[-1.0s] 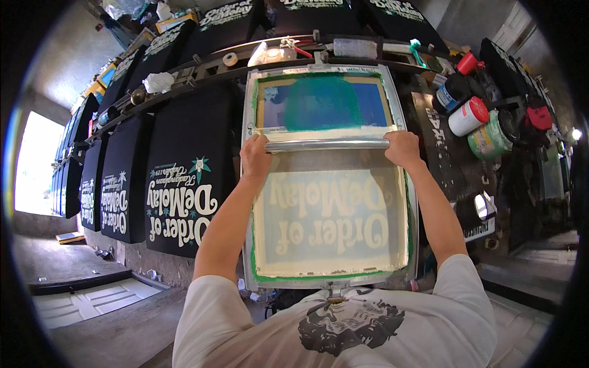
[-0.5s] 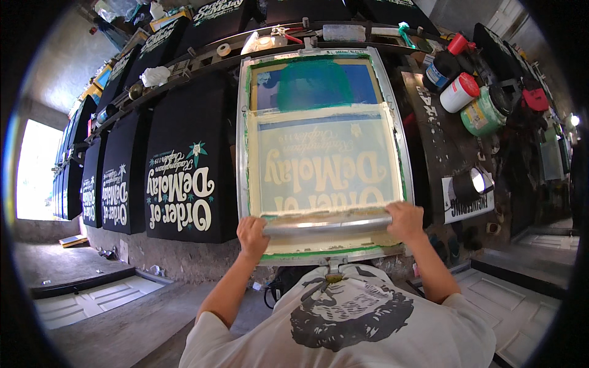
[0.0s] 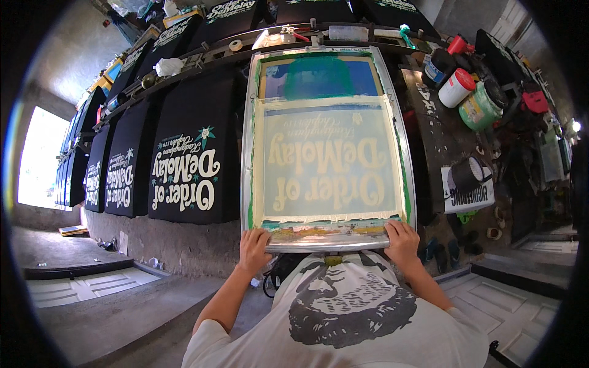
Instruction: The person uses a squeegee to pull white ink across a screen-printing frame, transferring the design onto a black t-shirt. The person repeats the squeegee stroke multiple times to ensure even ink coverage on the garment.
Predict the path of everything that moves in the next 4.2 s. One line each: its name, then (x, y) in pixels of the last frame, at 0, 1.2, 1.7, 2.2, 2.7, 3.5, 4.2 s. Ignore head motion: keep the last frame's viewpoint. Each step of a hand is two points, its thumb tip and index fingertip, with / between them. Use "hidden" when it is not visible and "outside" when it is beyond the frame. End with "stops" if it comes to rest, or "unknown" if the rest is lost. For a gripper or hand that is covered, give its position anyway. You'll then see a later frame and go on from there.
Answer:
long aluminum squeegee: (329, 241) (320, 114) (322, 142) (328, 235) (331, 239) (330, 241) (334, 252)
aluminum screen-printing frame: (327, 140) (327, 140) (327, 140) (327, 140) (327, 140) (327, 140) (338, 131)
left hand: (268, 247)/(269, 237) (262, 121)/(265, 114) (262, 147)/(263, 142) (266, 242)/(268, 232) (237, 219)/(237, 209) (242, 204)/(242, 218) (235, 202)/(237, 218)
right hand: (390, 241)/(388, 228) (381, 115)/(376, 110) (384, 143)/(381, 138) (391, 234)/(389, 221) (409, 226)/(408, 210) (417, 201)/(415, 204) (431, 216)/(428, 218)

